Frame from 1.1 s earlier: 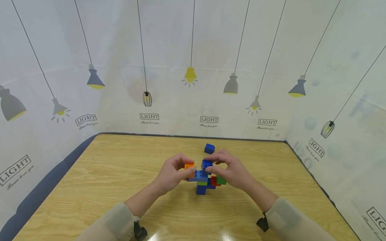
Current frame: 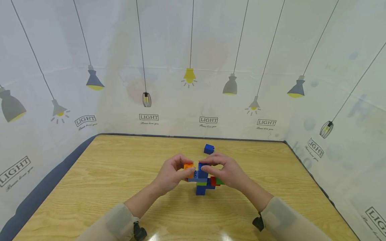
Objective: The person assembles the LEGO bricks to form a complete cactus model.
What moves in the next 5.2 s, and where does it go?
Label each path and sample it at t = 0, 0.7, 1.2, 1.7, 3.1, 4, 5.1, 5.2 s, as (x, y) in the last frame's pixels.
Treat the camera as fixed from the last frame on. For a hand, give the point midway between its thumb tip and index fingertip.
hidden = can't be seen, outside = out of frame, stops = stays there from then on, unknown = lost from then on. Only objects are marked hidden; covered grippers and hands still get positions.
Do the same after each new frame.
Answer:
right hand: (201, 164) (201, 164) (202, 164) (201, 165) (224, 150) (215, 144) (208, 149) (208, 149)

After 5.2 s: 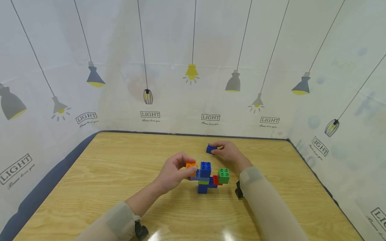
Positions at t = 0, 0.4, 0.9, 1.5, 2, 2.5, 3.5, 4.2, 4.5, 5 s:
blue square LEGO brick: (211, 149) (214, 152) (222, 148) (226, 148) (224, 151) (219, 154) (207, 161) stops
right hand: (210, 147) (213, 150) (221, 146) (223, 145) (225, 147) (218, 150) (205, 154) stops

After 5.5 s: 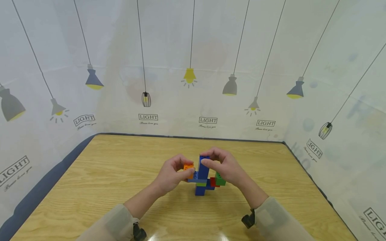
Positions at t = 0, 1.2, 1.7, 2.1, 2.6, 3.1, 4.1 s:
multicolored LEGO cactus model: (201, 184) (201, 184) (202, 184) (202, 183) (201, 179) (200, 175) (197, 171)
blue square LEGO brick: (203, 175) (203, 175) (203, 175) (203, 173) (203, 167) (201, 161) (197, 158)
blue square LEGO brick: (204, 163) (204, 164) (204, 164) (204, 161) (203, 154) (201, 150) (197, 149)
left hand: (194, 165) (193, 165) (190, 170) (190, 168) (189, 164) (188, 160) (187, 157)
right hand: (202, 157) (213, 156) (220, 176) (220, 175) (218, 173) (216, 169) (211, 165)

